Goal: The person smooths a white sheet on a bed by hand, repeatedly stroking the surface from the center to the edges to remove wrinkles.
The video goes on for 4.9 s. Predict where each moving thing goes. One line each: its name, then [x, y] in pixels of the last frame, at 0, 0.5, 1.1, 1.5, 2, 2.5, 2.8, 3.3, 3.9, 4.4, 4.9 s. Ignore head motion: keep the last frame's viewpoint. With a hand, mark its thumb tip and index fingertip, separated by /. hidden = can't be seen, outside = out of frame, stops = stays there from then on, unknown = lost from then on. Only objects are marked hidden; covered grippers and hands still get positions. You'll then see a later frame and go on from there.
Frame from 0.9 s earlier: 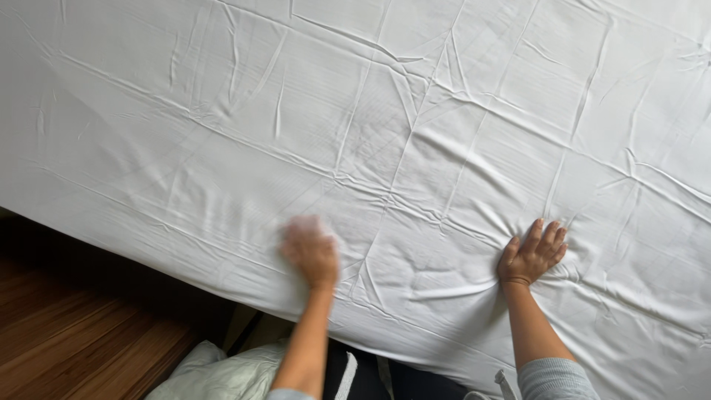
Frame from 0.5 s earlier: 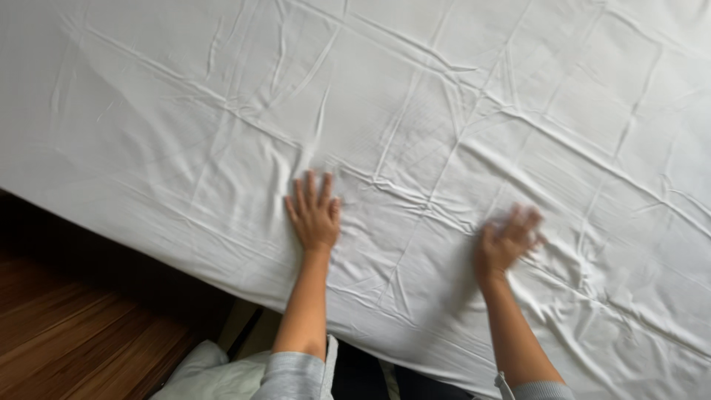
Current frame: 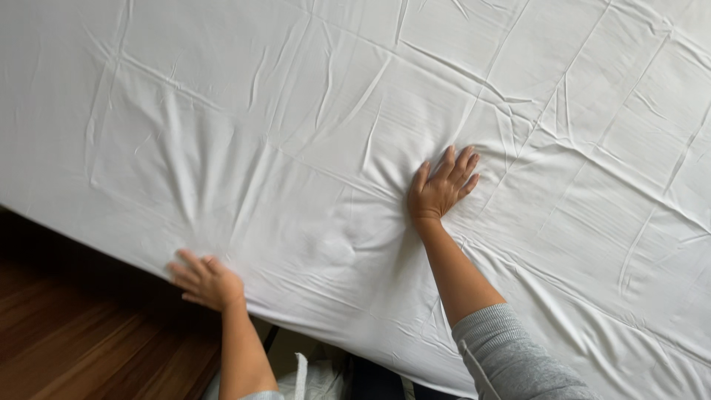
white bed sheet: [500, 128] [500, 116] [483, 105] [486, 113] [487, 115] [477, 87] [482, 82] [487, 108] [486, 113] [443, 95] [390, 53]
left hand: [207, 261]/[182, 253] [418, 177]/[422, 147] [129, 212]/[99, 207] [200, 232]/[172, 219] [324, 82]/[319, 43] [99, 141]/[68, 123] [90, 224]/[62, 226] [344, 229]/[350, 202] [268, 121]/[255, 89] [170, 55]/[150, 22] [28, 5]/outside
right hand: [423, 168]/[456, 150] [424, 168]/[453, 147] [427, 176]/[452, 156] [423, 172]/[452, 151] [423, 176]/[453, 155] [427, 180]/[451, 161] [427, 177]/[452, 159] [422, 177]/[451, 157] [424, 180]/[453, 159] [432, 174]/[453, 158] [269, 113]/[278, 80]

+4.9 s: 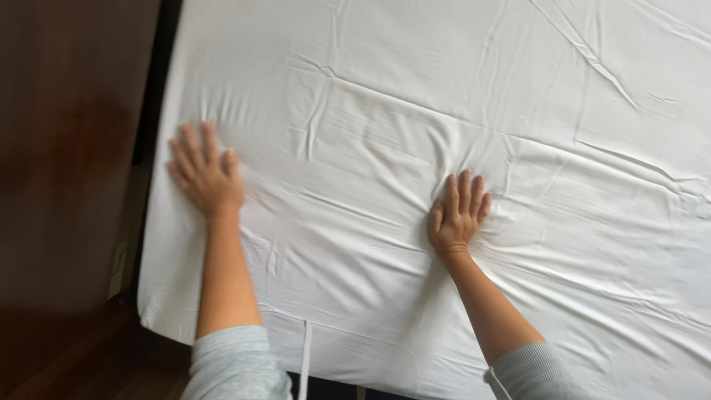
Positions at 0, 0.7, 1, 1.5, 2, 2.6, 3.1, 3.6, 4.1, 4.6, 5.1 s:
white bed sheet: [589, 161] [594, 163] [585, 163] [582, 161] [586, 201] [555, 194] [603, 181] stops
left hand: [231, 151]/[205, 125] [371, 194]/[365, 167] [386, 76]/[394, 35] [200, 157]/[180, 131] [323, 319]/[296, 301] [355, 351]/[326, 339] [432, 385]/[395, 358] [459, 371]/[437, 335] [466, 391]/[442, 363] outside outside
right hand: [438, 209]/[452, 182] [438, 206]/[453, 175] [437, 207]/[450, 177] [438, 203]/[453, 174] [447, 207]/[466, 178] outside outside unknown

